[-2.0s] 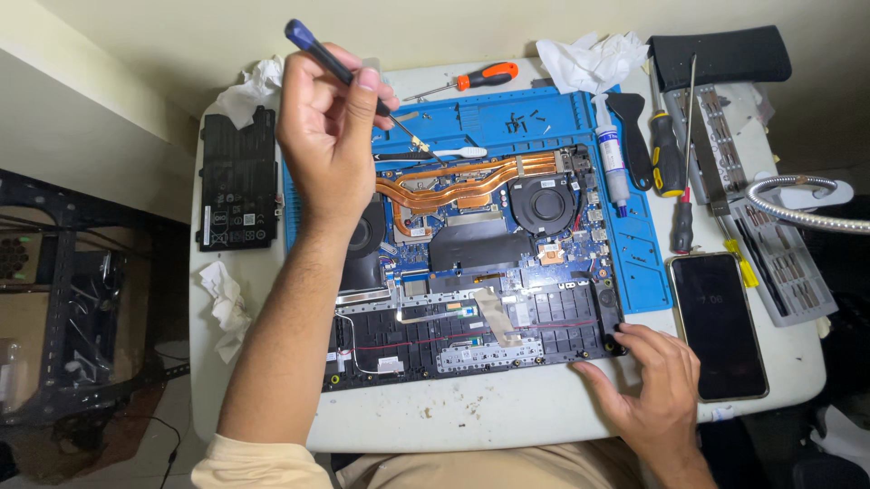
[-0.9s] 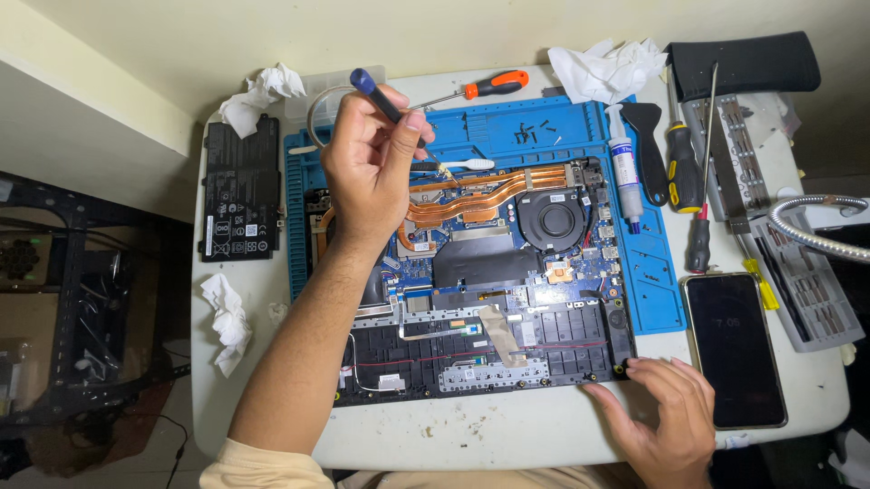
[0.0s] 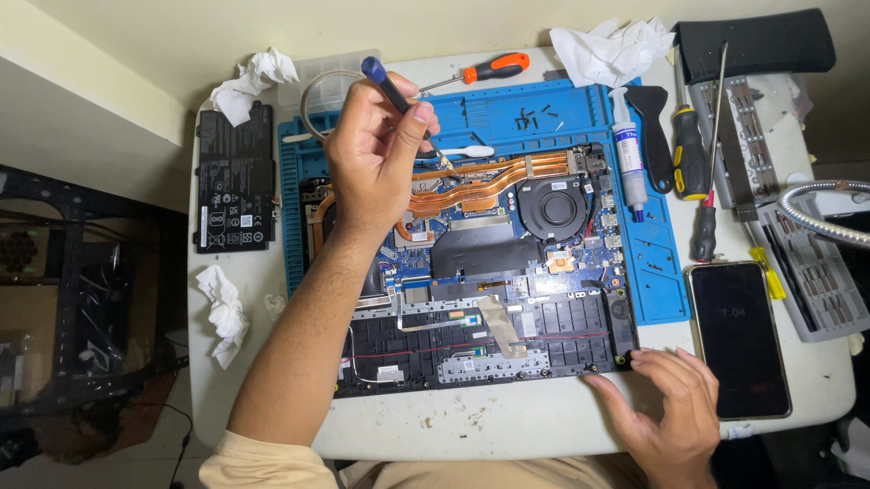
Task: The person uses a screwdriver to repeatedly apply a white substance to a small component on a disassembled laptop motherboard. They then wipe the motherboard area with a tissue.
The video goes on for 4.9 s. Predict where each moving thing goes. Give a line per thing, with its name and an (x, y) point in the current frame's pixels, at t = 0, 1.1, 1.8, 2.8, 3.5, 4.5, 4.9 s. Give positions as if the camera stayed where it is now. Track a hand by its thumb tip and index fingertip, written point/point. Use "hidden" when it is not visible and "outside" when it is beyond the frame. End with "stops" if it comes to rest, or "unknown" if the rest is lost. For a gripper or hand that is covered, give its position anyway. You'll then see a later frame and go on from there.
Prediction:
black precision screwdriver with blue cap: (413, 120) (468, 135) (469, 113) (505, 102) (477, 112) (459, 109) (463, 110)
left hand: (419, 107)/(414, 95) (466, 131)/(473, 111) (488, 149)/(473, 108) (499, 151)/(492, 111) (496, 147)/(471, 111) (481, 126)/(466, 123) (477, 126)/(482, 135)
right hand: (588, 375)/(637, 365) (544, 190)/(595, 107) (431, 108)/(495, 37) (429, 108)/(493, 55) (442, 116)/(494, 86) (443, 112)/(464, 96) (439, 118)/(459, 104)

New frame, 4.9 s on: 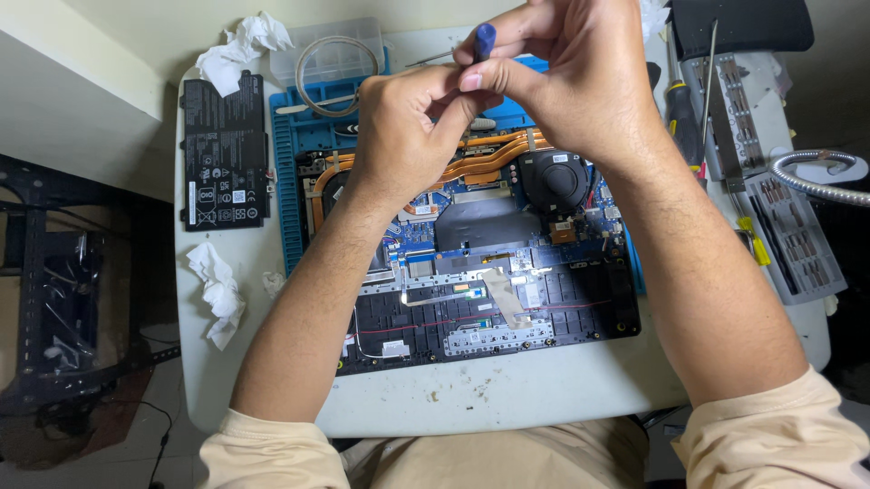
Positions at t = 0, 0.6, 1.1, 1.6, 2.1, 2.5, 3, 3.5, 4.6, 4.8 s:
black precision screwdriver with blue cap: (477, 68) (440, 58) (463, 91) (475, 102) (460, 125) (465, 138) (479, 147) (480, 147) (487, 113) (483, 106)
left hand: (491, 85)/(494, 95) (420, 31)/(420, 23) (444, 67)/(441, 55) (468, 80)/(467, 69) (432, 113)/(415, 104) (452, 134)/(434, 121) (474, 147)/(451, 130) (470, 146)/(443, 135) (473, 100)/(458, 90) (471, 89)/(456, 78)
right hand: (452, 76)/(473, 62) (539, 131)/(547, 82) (566, 151)/(566, 132) (569, 141)/(570, 156) (644, 170)/(642, 154) (637, 171)/(633, 160) (646, 158)/(641, 142) (650, 160)/(646, 139) (625, 154)/(619, 135) (615, 154)/(609, 144)

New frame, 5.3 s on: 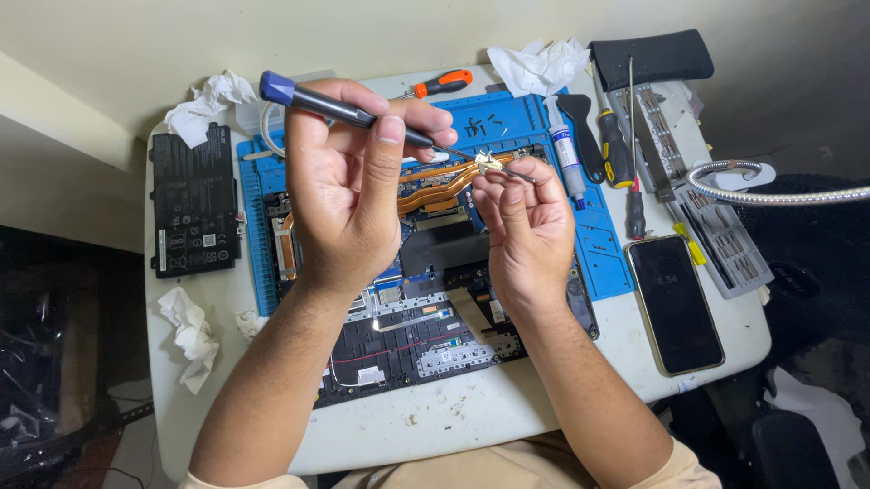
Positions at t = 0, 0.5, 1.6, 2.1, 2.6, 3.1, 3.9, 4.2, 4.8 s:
black precision screwdriver with blue cap: (415, 137) (429, 129) (450, 120) (447, 120) (447, 122) (457, 112) (471, 110) (473, 98) (464, 101)
left hand: (390, 120)/(378, 113) (436, 128)/(445, 104) (443, 124)/(457, 105) (440, 123)/(456, 106) (440, 123)/(462, 106) (449, 123)/(460, 131) (470, 124)/(483, 131) (471, 125)/(455, 121) (475, 119)/(476, 108)
right hand: (513, 184)/(513, 169) (456, 193)/(473, 156) (452, 175)/(473, 152) (452, 177)/(475, 153) (455, 176)/(476, 150) (453, 107)/(442, 52) (462, 98)/(452, 83) (427, 109)/(486, 89) (462, 96)/(451, 62)

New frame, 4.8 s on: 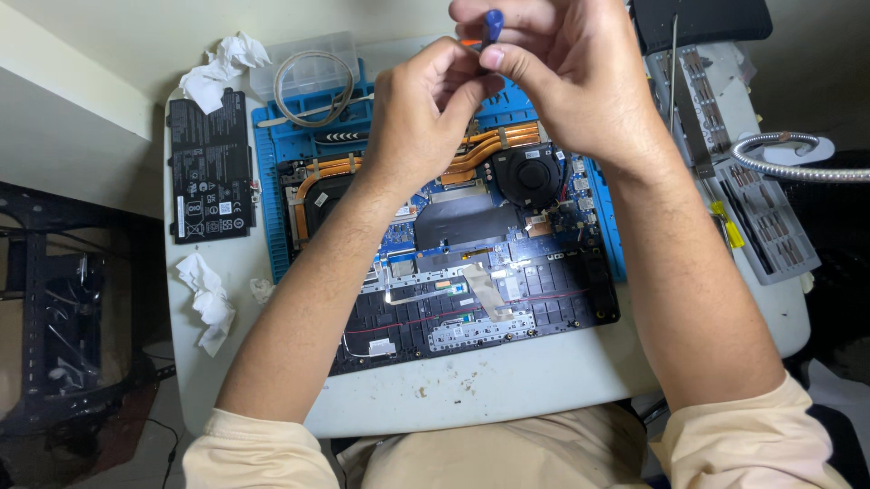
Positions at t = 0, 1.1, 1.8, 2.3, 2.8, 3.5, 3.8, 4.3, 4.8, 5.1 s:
black precision screwdriver with blue cap: (485, 57) (484, 75) (483, 72) (485, 54) (564, 203) (646, 359) stops
long crumpled white tissue: (205, 302) (205, 302) (205, 302) (205, 302) (205, 302) (471, 122) (498, 126) stops
left hand: (496, 79)/(498, 66) (484, 78)/(503, 85) (497, 73)/(479, 77) (491, 80)/(497, 47) (221, 236)/(191, 206) (456, 146)/(476, 131) (474, 143)/(501, 140) (472, 143)/(496, 133) stops
right hand: (482, 50)/(472, 11) (490, 46)/(462, 32) (456, 52)/(501, 30) (472, 57)/(549, 5) unknown

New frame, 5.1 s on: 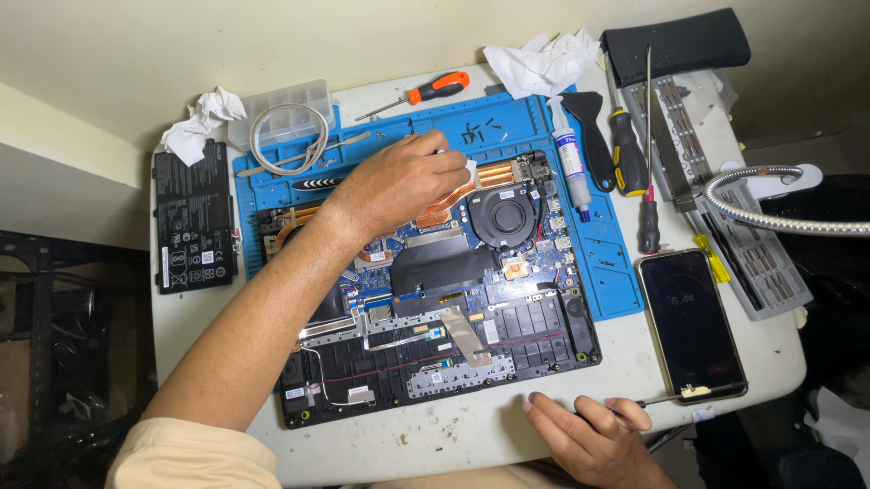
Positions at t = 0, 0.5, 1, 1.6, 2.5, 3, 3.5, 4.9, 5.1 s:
black precision screwdriver with blue cap: (628, 405) (629, 404) (632, 412) (577, 440) outside (367, 465) (378, 477) (377, 452) (376, 454)
long crumpled white tissue: (469, 173) (509, 169) (310, 205) (201, 385) (203, 394) stops
left hand: (447, 183)/(464, 179) (476, 182)/(500, 177) (295, 230)/(305, 219) (179, 397)/(166, 379) outside (363, 472)/(347, 470) (378, 483)/(361, 481) (352, 470)/(342, 469) (354, 471)/(342, 470)
right hand: (547, 421)/(530, 408) (554, 421)/(532, 406) (542, 426)/(532, 412) (485, 487)/(477, 484) outside (484, 458)/(505, 456) (463, 455)/(454, 441) (514, 385)/(513, 379) (510, 382)/(506, 378)

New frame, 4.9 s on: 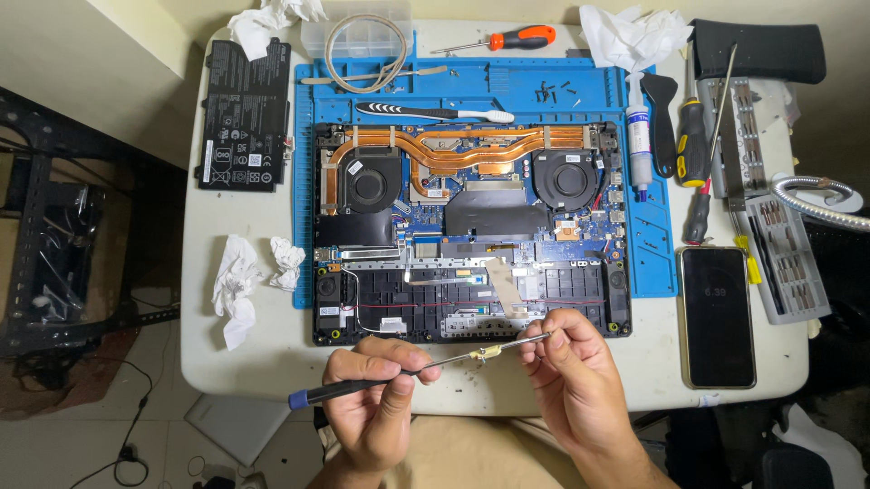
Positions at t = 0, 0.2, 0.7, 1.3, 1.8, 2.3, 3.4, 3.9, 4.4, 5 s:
black precision screwdriver with blue cap: (415, 371) (415, 372) (416, 349) (425, 299) (479, 108) (487, 86) (492, 104) (510, 108) (519, 100) (528, 108)
left hand: (400, 378)/(389, 376) (402, 380)/(389, 377) (404, 354)/(390, 349) (405, 294)/(394, 292) (515, 109)/(503, 107) (514, 92)/(511, 78) (511, 110)/(503, 112) (504, 122)/(518, 124) (506, 120)/(516, 117) (518, 138)/(516, 132)
right hand: (552, 335)/(549, 331) (548, 331)/(543, 328) (544, 325)/(539, 320) (557, 293)/(559, 263) (495, 183)/(503, 134) (491, 158)/(516, 123) (487, 168)/(511, 133) (522, 89)/(557, 25) (523, 97)/(564, 32) (496, 118)/(548, 41)

